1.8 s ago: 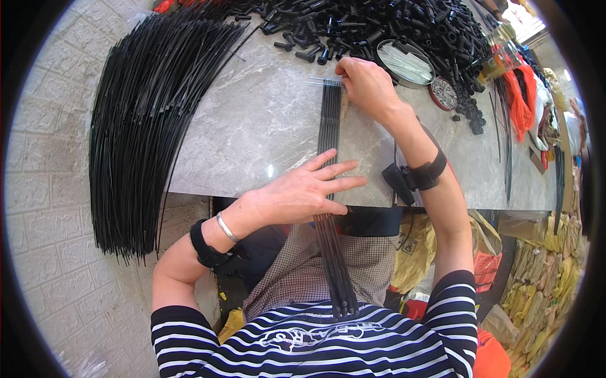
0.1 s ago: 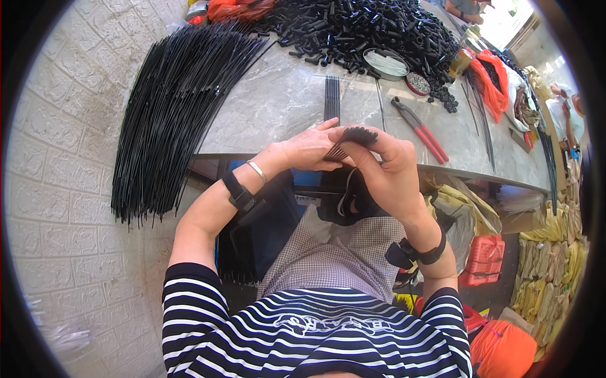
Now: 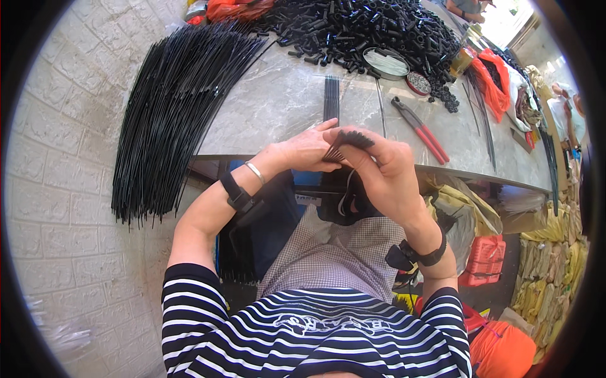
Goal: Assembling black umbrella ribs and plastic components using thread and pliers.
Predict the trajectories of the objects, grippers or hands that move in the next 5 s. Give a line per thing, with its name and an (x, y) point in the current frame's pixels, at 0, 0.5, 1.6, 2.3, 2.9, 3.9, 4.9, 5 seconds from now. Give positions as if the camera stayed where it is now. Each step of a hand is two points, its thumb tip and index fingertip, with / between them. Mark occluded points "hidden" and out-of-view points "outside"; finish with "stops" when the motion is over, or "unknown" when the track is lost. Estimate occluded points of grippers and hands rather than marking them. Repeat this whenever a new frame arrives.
bundle of black umbrella ribs: (333, 151) (335, 150) (339, 127) (339, 125) (343, 134) (345, 140) stops
thin silver wire: (331, 78) (335, 76) (340, 62) (340, 65) (339, 79) stops
thin silver wire: hidden hidden hidden hidden (385, 130) (381, 138) (368, 136) (368, 135)
left hand: (338, 169)/(357, 147) (337, 171)/(357, 146) (343, 170)/(361, 161) (347, 161)/(361, 156) (354, 144)/(367, 141) (359, 151)/(373, 145) (356, 154)/(371, 140) (356, 154)/(371, 140)
right hand: (346, 153)/(340, 134) (340, 158)/(333, 139) (382, 61)/(380, 57) (383, 63)/(383, 60) (412, 139)/(407, 132) (409, 144)/(400, 137) (384, 143)/(378, 129) (384, 143)/(378, 129)

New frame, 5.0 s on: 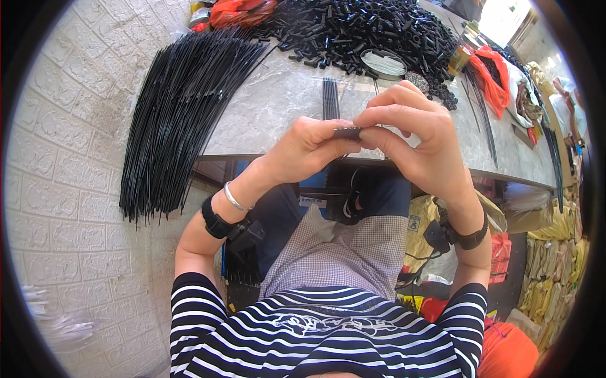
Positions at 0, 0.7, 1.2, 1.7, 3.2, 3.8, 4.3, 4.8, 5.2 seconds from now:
bundle of black umbrella ribs: (339, 134) (332, 124) (336, 164) (358, 204) (312, 189) (356, 180) (355, 171) (366, 165) (345, 214)
thin silver wire: (358, 128) (326, 147) (347, 190) (373, 291) hidden hidden hidden hidden (346, 157)
left hand: (351, 148)/(365, 135) (345, 180)/(362, 146) (344, 173)/(362, 166) (368, 208)/(387, 197) (305, 135)/(304, 105) (376, 148)/(373, 132) (365, 162)/(366, 151) (371, 170)/(375, 177) (348, 162)/(356, 176)
right hand: (373, 135)/(366, 120) (352, 156)/(339, 138) (413, 119)/(417, 90) (343, 183)/(344, 139) (301, 206)/(318, 178) (340, 200)/(339, 201) (338, 217)/(333, 214) (374, 125)/(368, 99) (443, 158)/(387, 149)

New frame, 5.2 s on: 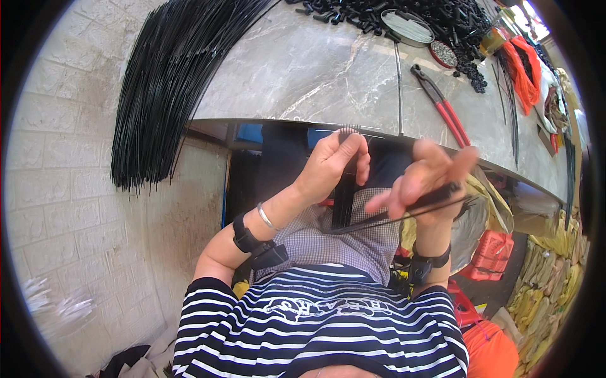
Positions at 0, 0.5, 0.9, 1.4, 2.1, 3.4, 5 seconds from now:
black plastic tube runner: hidden hidden hidden hidden hidden (315, 96) (330, 114)
left hand: (356, 137)/(364, 154) (365, 144)/(373, 149) (351, 152)/(345, 146) (345, 152)/(341, 144) (322, 96)/(325, 98) (310, 96)/(323, 91) (329, 115)/(339, 111)
right hand: (471, 159)/(405, 133) (347, 178)/(343, 175) (347, 174)/(343, 171) (346, 172)/(341, 168) (348, 176)/(346, 169) (352, 177)/(350, 167) (346, 176)/(343, 169)

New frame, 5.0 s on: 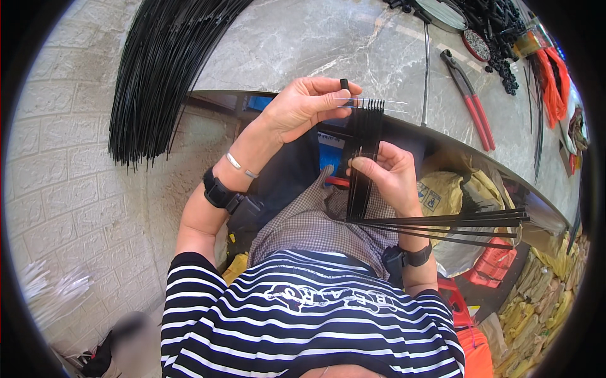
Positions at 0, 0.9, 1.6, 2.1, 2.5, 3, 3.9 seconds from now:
thin silver wire: (372, 101) (370, 102) (368, 103) (361, 103) (359, 107) (355, 107) (351, 111)
black plastic tube runner: (346, 92) (348, 93) (350, 98) (347, 98) (346, 99) (340, 101) (339, 104)
left hand: (344, 93)/(356, 90) (342, 92)/(353, 95) (345, 100)/(354, 100) (347, 111)/(356, 102) (347, 118)/(356, 103) (338, 118)/(351, 105) (332, 121)/(343, 105)
right hand: (357, 162)/(354, 154) (355, 163)/(353, 154) (354, 164)/(352, 156) (351, 164)/(351, 157) (349, 167)/(350, 162) (346, 167)/(348, 167) (348, 153)/(345, 147)

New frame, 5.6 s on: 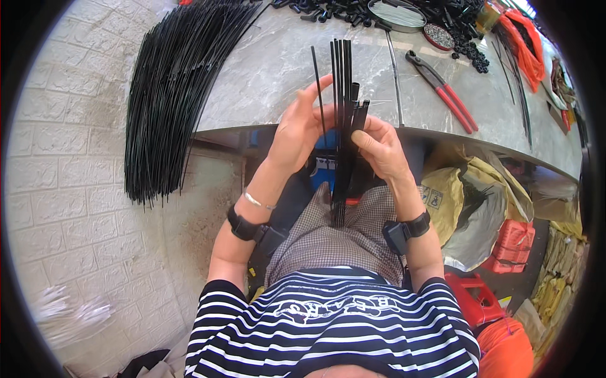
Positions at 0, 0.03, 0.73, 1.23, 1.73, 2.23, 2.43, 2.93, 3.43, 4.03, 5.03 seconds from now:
bundle of black umbrella ribs: (344, 142) (343, 142) (337, 159) (327, 159) (328, 163) (325, 170) (324, 171) (328, 172) (330, 171) (333, 167) (320, 170)
thin silver wire: (367, 102) (367, 102) (363, 123) (349, 126) (349, 133) (347, 136) (347, 135) (346, 133) (348, 136) (342, 133) (332, 139)
black plastic tube runner: (354, 94) (354, 94) (353, 109) (337, 116) (333, 121) (332, 124) (332, 123) (336, 121) (336, 124) (334, 120) (322, 124)
left hand: (326, 102)/(336, 84) (322, 101)/(336, 83) (341, 116)/(349, 105) (334, 148)/(343, 124) (335, 154)/(338, 132) (335, 159)/(344, 135) (331, 152)/(337, 123) (336, 149)/(342, 117) (336, 151)/(343, 121) (333, 146)/(340, 115) (317, 149)/(327, 113)
right hand: (352, 134)/(347, 130) (353, 134)/(348, 130) (347, 155)/(346, 147) (340, 159)/(338, 156) (338, 167)/(338, 162) (338, 168)/(337, 161) (341, 168)/(340, 161) (344, 165)/(343, 158) (344, 164)/(342, 158) (346, 165)/(344, 154) (337, 169)/(337, 161)

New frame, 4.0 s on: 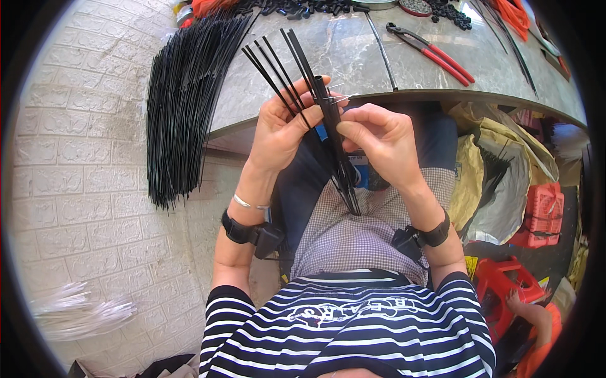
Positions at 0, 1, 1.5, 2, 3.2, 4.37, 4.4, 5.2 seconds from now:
bundle of black umbrella ribs: (329, 132) (317, 136) (311, 138) (314, 136) (309, 139) (311, 105) stops
thin silver wire: (330, 98) (323, 105) (316, 113) (318, 103) (314, 112) hidden hidden hidden
black plastic tube runner: (320, 88) (310, 93) (302, 101) (305, 94) (301, 102) (320, 112) (319, 112) (300, 71)
left hand: (323, 109)/(326, 83) (308, 114)/(314, 84) (303, 120)/(312, 93) (305, 117)/(309, 86) (298, 118)/(308, 91) (336, 125)/(351, 94) (335, 126)/(350, 97) (296, 64)/(314, 75)
right hand: (341, 128)/(339, 120) (333, 133)/(333, 127) (329, 135)/(333, 132) (334, 130)/(335, 124) (324, 138)/(335, 131) (345, 136)/(322, 159) (344, 136)/(322, 159) (346, 109)/(343, 94)

